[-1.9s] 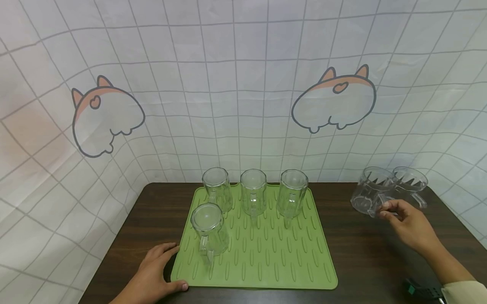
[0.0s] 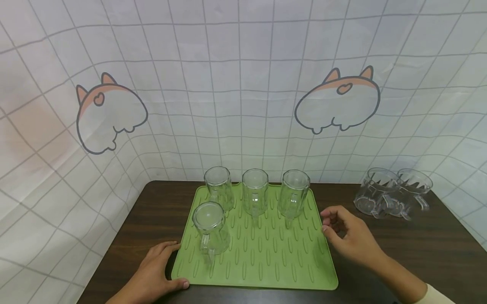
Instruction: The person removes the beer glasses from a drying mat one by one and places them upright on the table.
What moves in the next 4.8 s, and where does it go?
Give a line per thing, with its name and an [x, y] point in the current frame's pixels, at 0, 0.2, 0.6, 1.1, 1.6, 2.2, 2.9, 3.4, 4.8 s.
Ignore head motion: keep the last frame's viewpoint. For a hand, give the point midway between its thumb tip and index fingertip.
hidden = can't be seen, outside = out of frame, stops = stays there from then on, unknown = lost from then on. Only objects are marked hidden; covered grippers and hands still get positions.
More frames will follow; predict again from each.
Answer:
clear glass beer mug: [212, 229] [212, 229] [212, 229] [212, 229] [212, 229] [212, 229] [212, 229] [212, 229] [232, 223]
right hand: [318, 219] [307, 222] [284, 227] [261, 234] [245, 238] [227, 246] [210, 252] [206, 254] [235, 247]

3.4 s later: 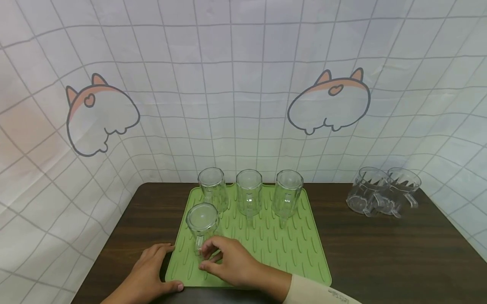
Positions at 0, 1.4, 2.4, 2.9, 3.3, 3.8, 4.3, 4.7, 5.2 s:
clear glass beer mug: [205, 229] [226, 224] [269, 224] [277, 225] [277, 226] [275, 225] [274, 225] [273, 226] [271, 228]
left hand: [183, 261] [183, 261] [183, 261] [183, 261] [187, 256] [204, 242] [223, 235] [237, 230] [255, 220]
right hand: [201, 255] [229, 247] [269, 246] [279, 248] [280, 248] [280, 248] [278, 249] [277, 251] [274, 254]

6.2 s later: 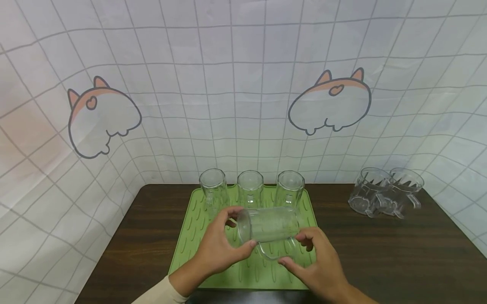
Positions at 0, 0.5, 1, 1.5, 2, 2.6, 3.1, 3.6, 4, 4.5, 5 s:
clear glass beer mug: [268, 225] [267, 222] [269, 222] [270, 224] [271, 227] [269, 231] [269, 232] [276, 230] [289, 228] [310, 221] [328, 209]
left hand: [249, 222] [246, 222] [248, 225] [251, 233] [256, 238] [260, 241] [261, 240] [256, 239] [238, 241] [214, 242] [199, 248]
right hand: [286, 244] [285, 244] [286, 247] [287, 245] [282, 249] [275, 257] [272, 260] [280, 257] [295, 254] [313, 247] [332, 232]

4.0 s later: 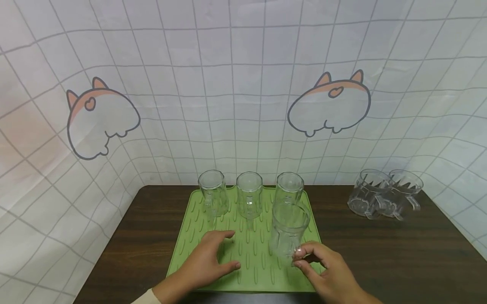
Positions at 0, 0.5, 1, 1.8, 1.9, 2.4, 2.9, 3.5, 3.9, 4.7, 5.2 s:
clear glass beer mug: [288, 231] [309, 223] [327, 211] [336, 198] [337, 197] [339, 196] stops
left hand: [237, 243] [213, 244] [198, 250] [188, 258] [188, 258] unknown
right hand: [294, 256] [312, 249] [331, 234] [341, 217] [342, 216] [344, 212] [345, 210] [351, 207] [328, 211] [294, 210] [285, 211]

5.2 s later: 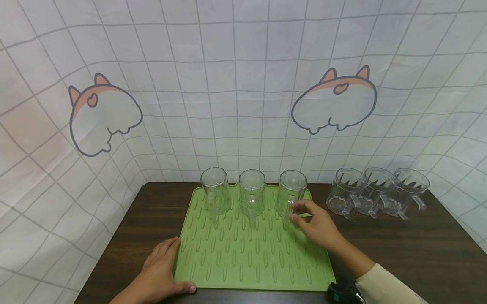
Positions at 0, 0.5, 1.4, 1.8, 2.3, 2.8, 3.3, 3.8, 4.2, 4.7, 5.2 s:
clear glass beer mug: [291, 194] [290, 194] [298, 204] [299, 209] [298, 215] [298, 215] [297, 216] [294, 218] [293, 219] [292, 221] [288, 224]
right hand: [288, 209] [286, 211] [296, 224] [299, 231] [300, 236] [299, 238] [298, 240] [296, 242] [295, 243] [293, 246] [290, 249]

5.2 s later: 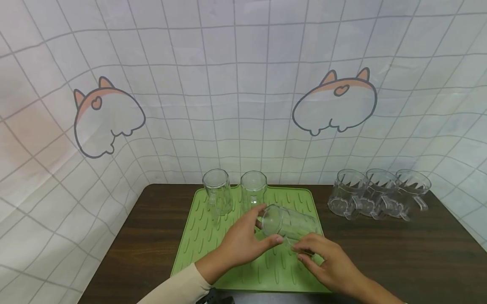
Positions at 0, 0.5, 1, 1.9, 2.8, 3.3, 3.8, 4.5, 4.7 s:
left hand: [272, 216] [271, 216] [267, 218] [265, 223] [269, 233] [271, 235] [274, 237] stops
right hand: [292, 249] [294, 246] [303, 235] [306, 244] [304, 244] [296, 248] [288, 254] stops

